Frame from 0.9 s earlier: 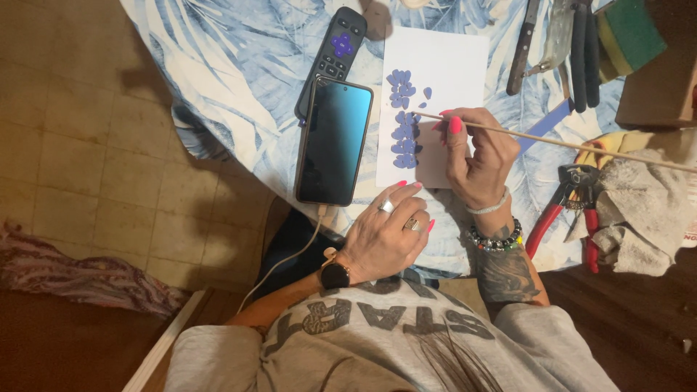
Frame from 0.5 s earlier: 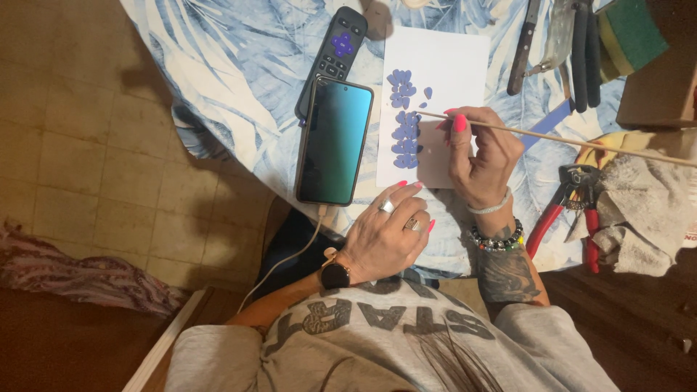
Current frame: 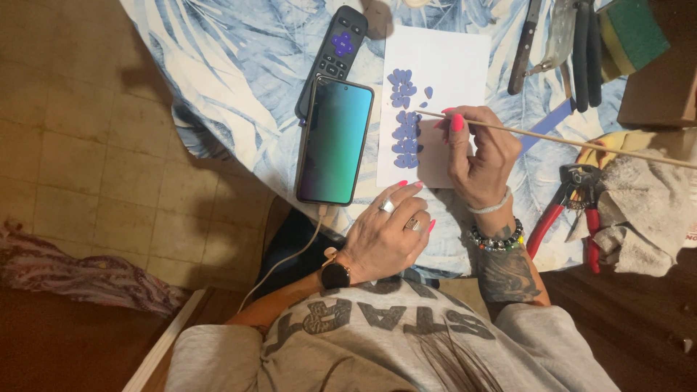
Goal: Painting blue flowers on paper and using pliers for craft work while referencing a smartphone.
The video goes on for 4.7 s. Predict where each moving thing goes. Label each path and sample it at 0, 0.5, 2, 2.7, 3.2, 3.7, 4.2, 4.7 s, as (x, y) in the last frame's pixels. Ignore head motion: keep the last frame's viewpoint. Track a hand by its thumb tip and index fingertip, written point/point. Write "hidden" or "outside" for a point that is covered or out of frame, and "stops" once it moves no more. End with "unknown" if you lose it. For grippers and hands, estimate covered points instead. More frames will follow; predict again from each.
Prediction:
long thin wooden skewer: (555, 138) (555, 143) (607, 166) (548, 248) (410, 251) (402, 237) (383, 219) (369, 220)
left hand: (429, 221)/(421, 220) (429, 221)/(420, 220) (393, 217)/(375, 195) (423, 286)/(426, 277) (331, 258)/(323, 243) (313, 248)/(301, 231) (293, 251)/(283, 233) (291, 253)/(281, 234)
right hand: (456, 114)/(446, 116) (455, 117)/(444, 119) (515, 144)/(489, 138) (453, 193)/(432, 180) (375, 216)/(359, 178) (364, 205)/(363, 162) (357, 228)/(360, 183) (343, 234)/(362, 198)

